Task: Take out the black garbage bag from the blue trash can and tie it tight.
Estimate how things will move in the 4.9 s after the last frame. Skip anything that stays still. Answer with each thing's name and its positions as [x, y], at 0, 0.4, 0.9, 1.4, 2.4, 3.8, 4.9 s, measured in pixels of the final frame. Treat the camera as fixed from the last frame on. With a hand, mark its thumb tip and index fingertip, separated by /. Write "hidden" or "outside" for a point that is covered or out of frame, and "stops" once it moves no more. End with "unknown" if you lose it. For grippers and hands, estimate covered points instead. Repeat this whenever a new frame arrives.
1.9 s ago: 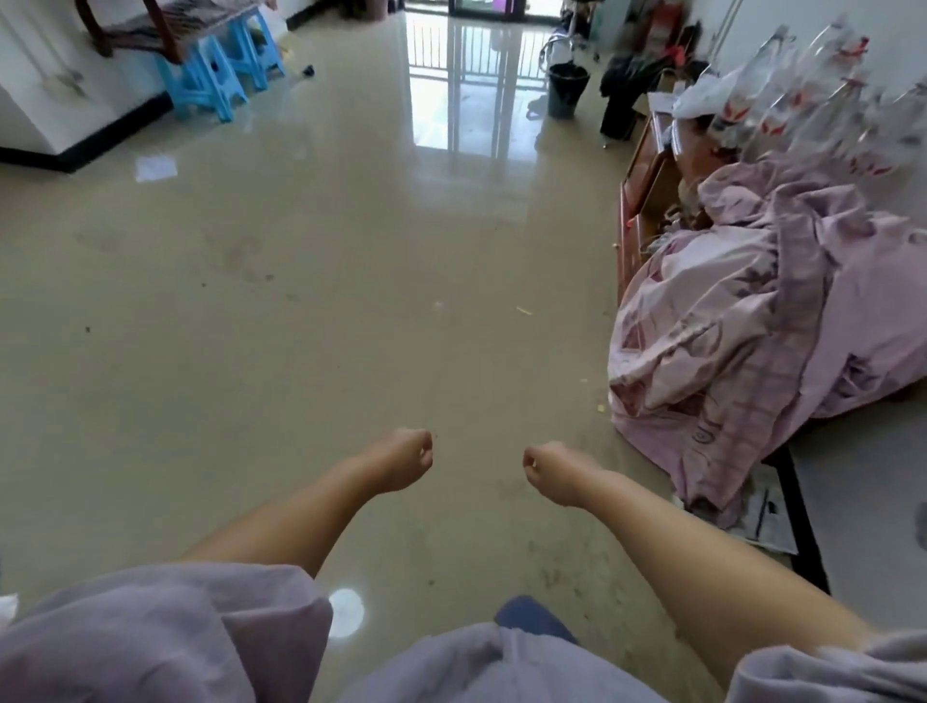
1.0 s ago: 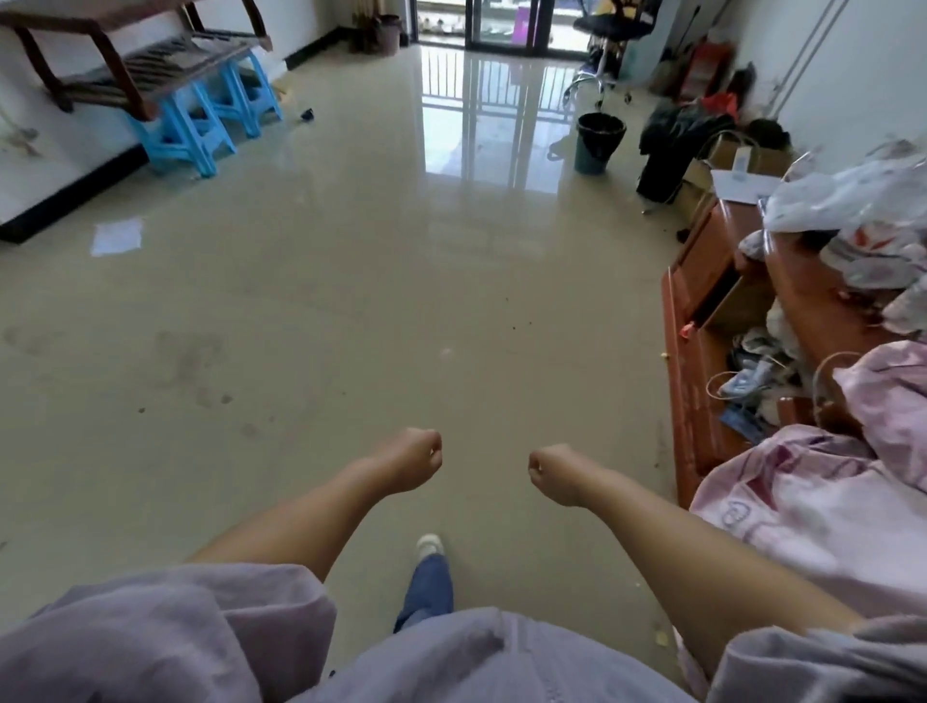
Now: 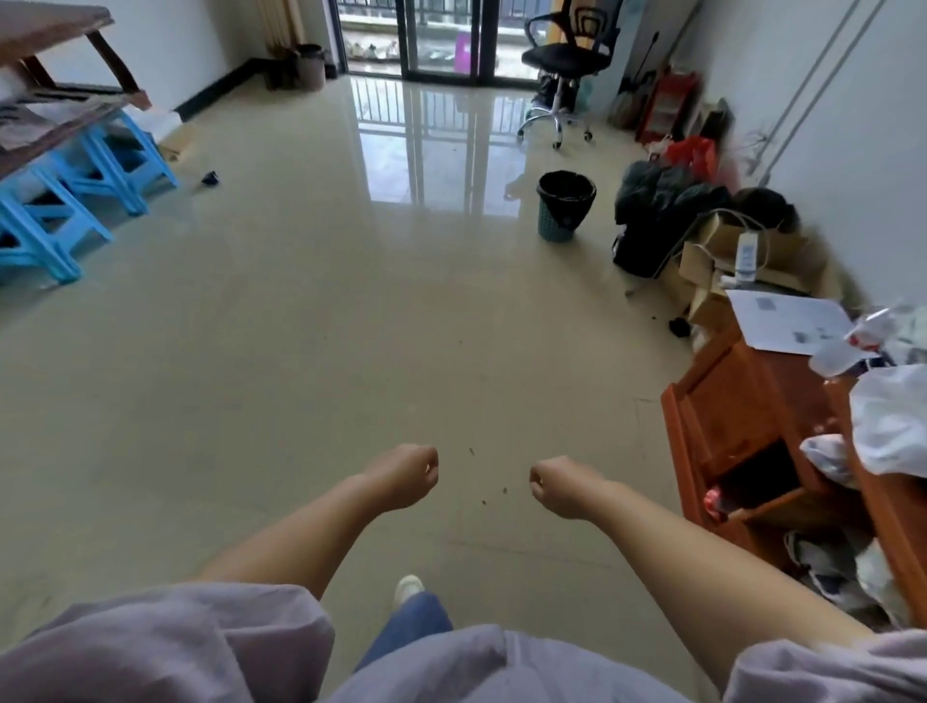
left hand: [433, 464]/[431, 468] [416, 306]/[413, 316] [457, 196]/[456, 206] [467, 136]/[467, 144] [512, 112]/[512, 120] [534, 176]/[530, 180] [538, 164]/[540, 164]
right hand: [534, 477]/[539, 485] [503, 318]/[506, 329] [517, 212]/[518, 223] [516, 150]/[518, 161] [540, 127]/[538, 133] [563, 196]/[555, 196] [579, 177]/[577, 175]

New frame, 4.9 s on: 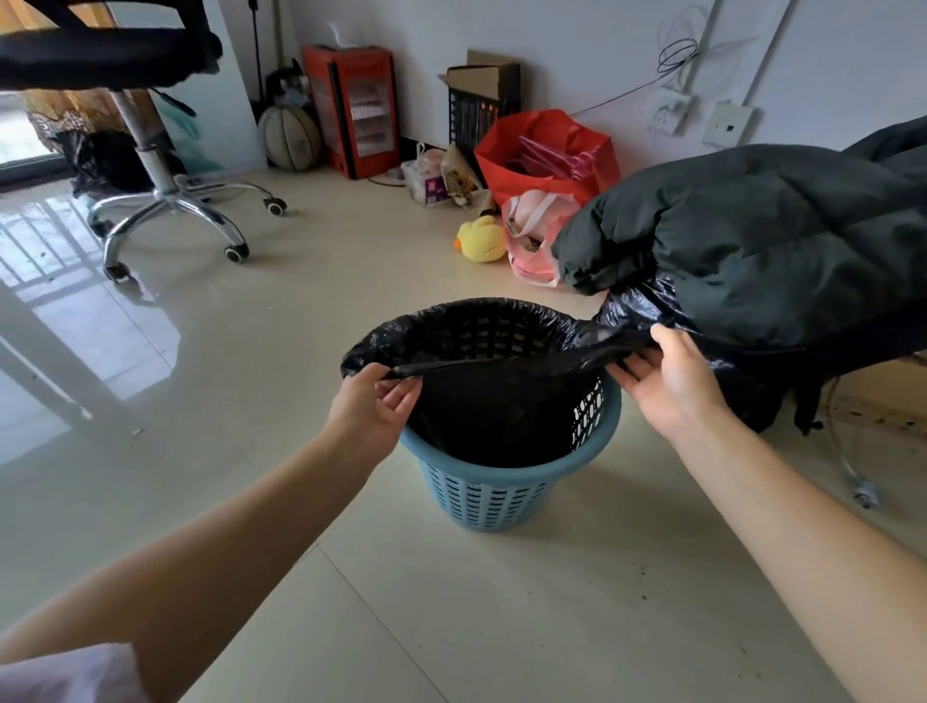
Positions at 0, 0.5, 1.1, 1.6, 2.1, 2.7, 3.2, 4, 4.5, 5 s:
black garbage bag: [495, 384] [496, 391] [495, 395] [462, 405] [477, 447] [500, 462] [498, 462] [491, 474] [490, 378] [545, 343]
blue lattice trash can: [500, 442] [500, 442] [500, 442] [500, 442] [500, 442] [500, 442] [500, 442] [500, 442] [488, 460] [394, 356]
left hand: [394, 369]/[399, 363] [485, 393]/[508, 384] [423, 349]/[440, 337] [516, 469]/[509, 421] [427, 376]/[430, 384] [484, 453]/[521, 452] [476, 409]/[505, 413] [468, 408]/[487, 380] [393, 448]/[401, 447] [391, 374]/[390, 384]
right hand: [645, 328]/[646, 328] [486, 380]/[480, 377] [543, 404]/[522, 405] [463, 413]/[462, 414] [517, 444]/[483, 435] [493, 424]/[485, 420] [534, 424]/[511, 422] [506, 422]/[503, 426] [548, 284]/[546, 288] [613, 253]/[614, 257]

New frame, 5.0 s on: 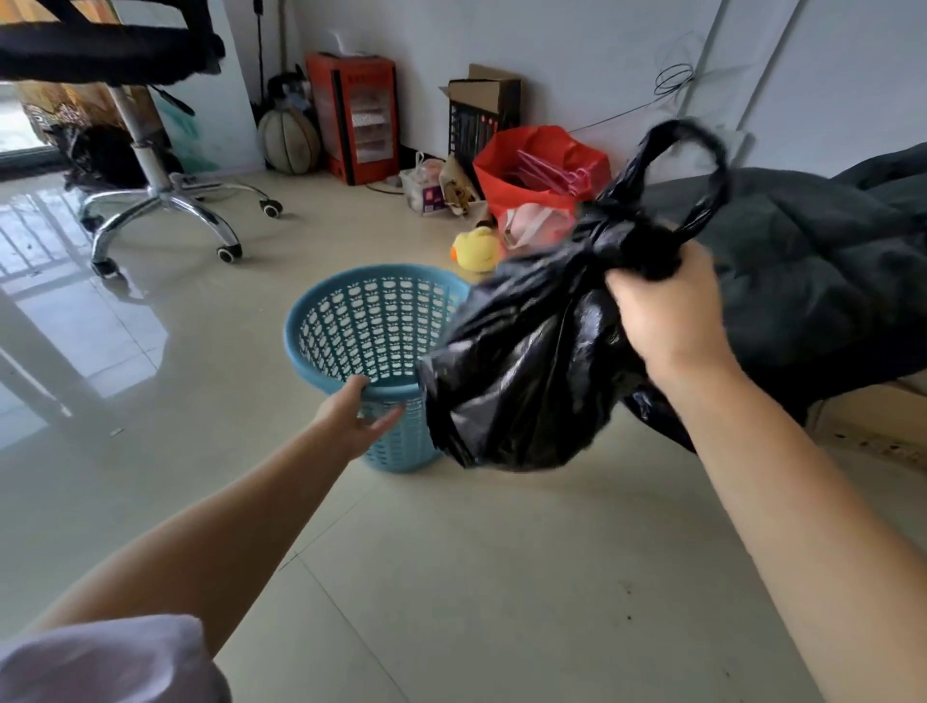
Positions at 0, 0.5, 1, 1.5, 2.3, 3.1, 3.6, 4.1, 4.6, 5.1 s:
black garbage bag: [536, 355] [503, 536] [500, 521] [498, 510] [494, 462] [485, 503] [480, 505] [486, 508] [484, 521] [472, 513]
left hand: [380, 381]/[378, 391] [444, 414]/[446, 431] [438, 414]/[460, 404] [438, 395]/[396, 357] [443, 336]/[451, 285] [512, 358]/[538, 341] [461, 344]/[460, 330] [483, 414]/[499, 414] [488, 427]/[497, 435] [435, 399]/[448, 402]
right hand: [607, 267]/[607, 271] [508, 463]/[513, 449] [562, 382]/[572, 405] [581, 307]/[583, 315] [609, 289]/[608, 298] [497, 356]/[486, 370] [498, 373]/[480, 412] [524, 360]/[495, 382] [500, 430]/[497, 422] [523, 388]/[516, 405]

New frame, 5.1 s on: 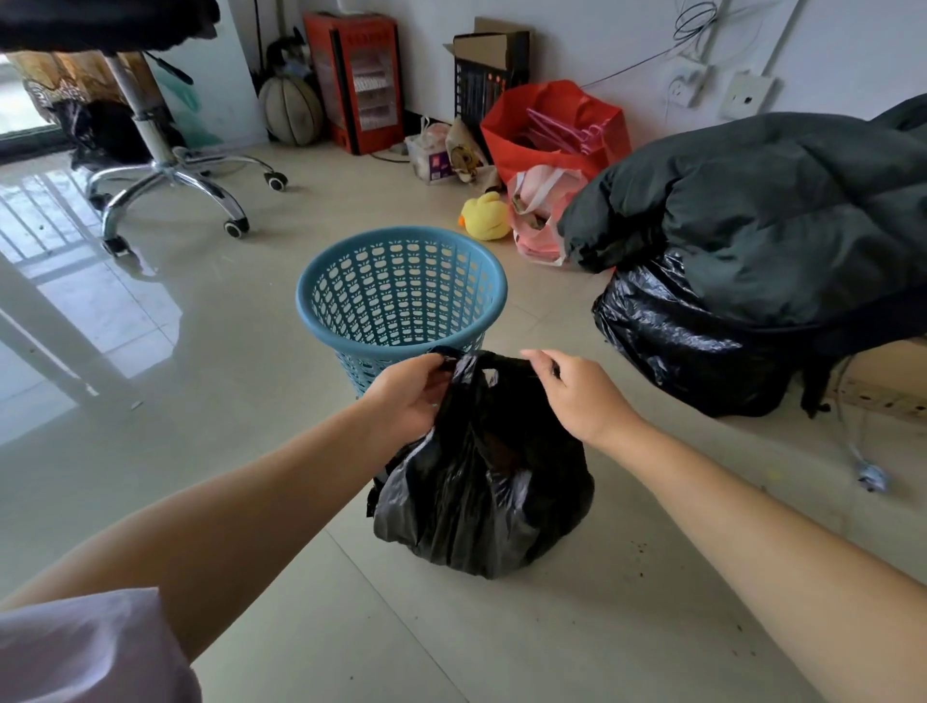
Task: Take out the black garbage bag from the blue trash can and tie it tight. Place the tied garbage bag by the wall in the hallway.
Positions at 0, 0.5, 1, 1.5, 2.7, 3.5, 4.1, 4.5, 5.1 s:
black garbage bag: [484, 473] [482, 479] [470, 485] [470, 502] [473, 493] hidden hidden hidden hidden
left hand: [444, 362]/[458, 364] [338, 431]/[329, 448] [355, 414]/[361, 419] [500, 428]/[515, 387] [475, 493]/[445, 506] unknown
right hand: [533, 347]/[526, 367] [615, 440]/[642, 500] [617, 394]/[612, 415] [469, 413]/[486, 441] [502, 489]/[530, 501] unknown

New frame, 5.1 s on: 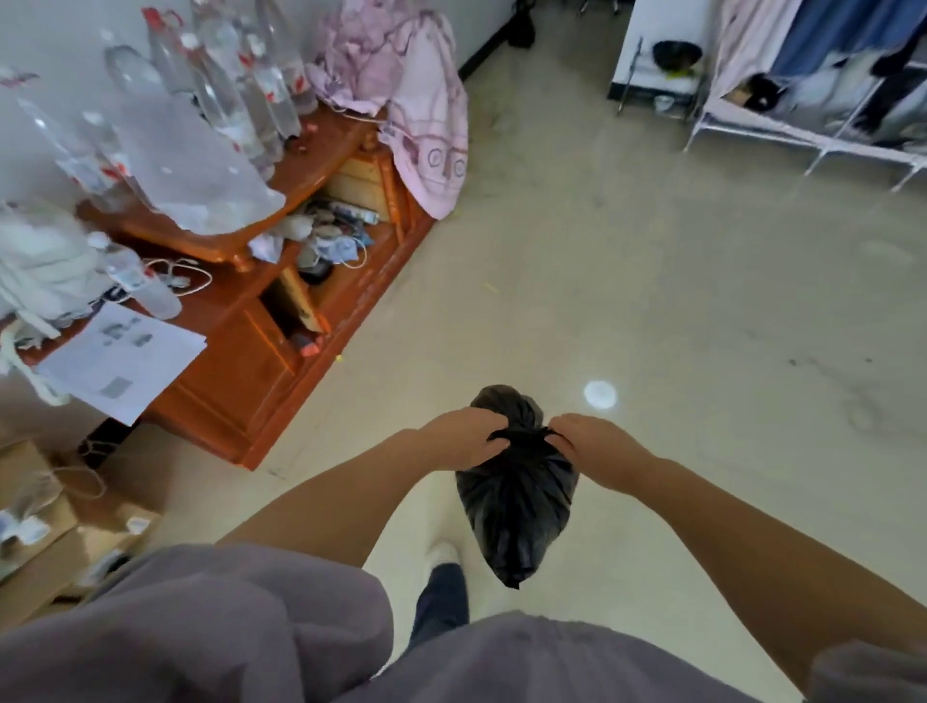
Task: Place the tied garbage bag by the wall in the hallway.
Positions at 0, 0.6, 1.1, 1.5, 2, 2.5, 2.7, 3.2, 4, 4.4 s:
black garbage bag: [516, 488] [549, 343] [557, 248] [552, 184] [580, 129] [571, 95] [567, 76] [562, 48] [550, 18] [550, 18]
left hand: [508, 438]/[494, 441] [566, 217]/[554, 216] [575, 118]/[567, 118] [577, 50]/[571, 50] [597, 4]/[592, 5] outside outside outside outside outside
right hand: [548, 432]/[557, 444] [597, 212]/[606, 218] [599, 110]/[602, 123] [598, 40]/[602, 42] outside/[616, 7] outside outside outside outside outside

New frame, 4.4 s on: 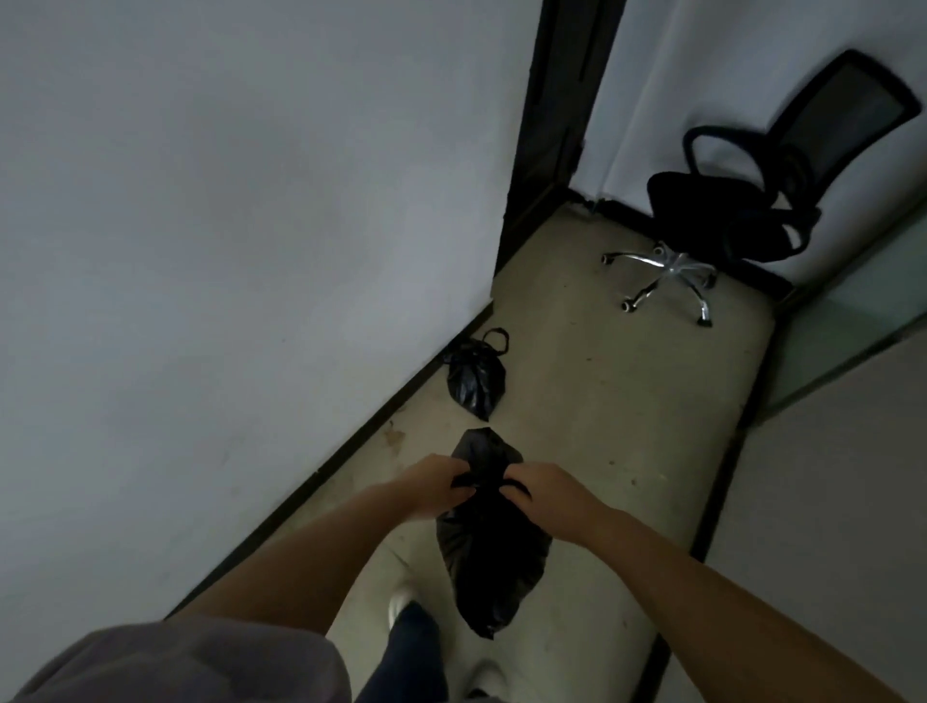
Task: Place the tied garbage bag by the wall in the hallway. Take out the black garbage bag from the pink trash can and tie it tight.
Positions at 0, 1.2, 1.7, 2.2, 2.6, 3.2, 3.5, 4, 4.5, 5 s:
black garbage bag: [491, 532] [427, 447] [429, 449] [429, 449] [429, 449] [429, 449] [429, 449] hidden hidden hidden
left hand: [471, 486]/[460, 492] [359, 343]/[355, 350] [372, 345]/[372, 347] [386, 346]/[389, 345] [341, 361]/[344, 364] [307, 511]/[303, 507] outside outside unknown
right hand: [502, 482]/[511, 492] [424, 410]/[431, 415] [429, 390]/[430, 385] [417, 343]/[415, 341] [398, 339]/[396, 338] [355, 418]/[342, 426] [314, 639]/[288, 644] outside outside unknown

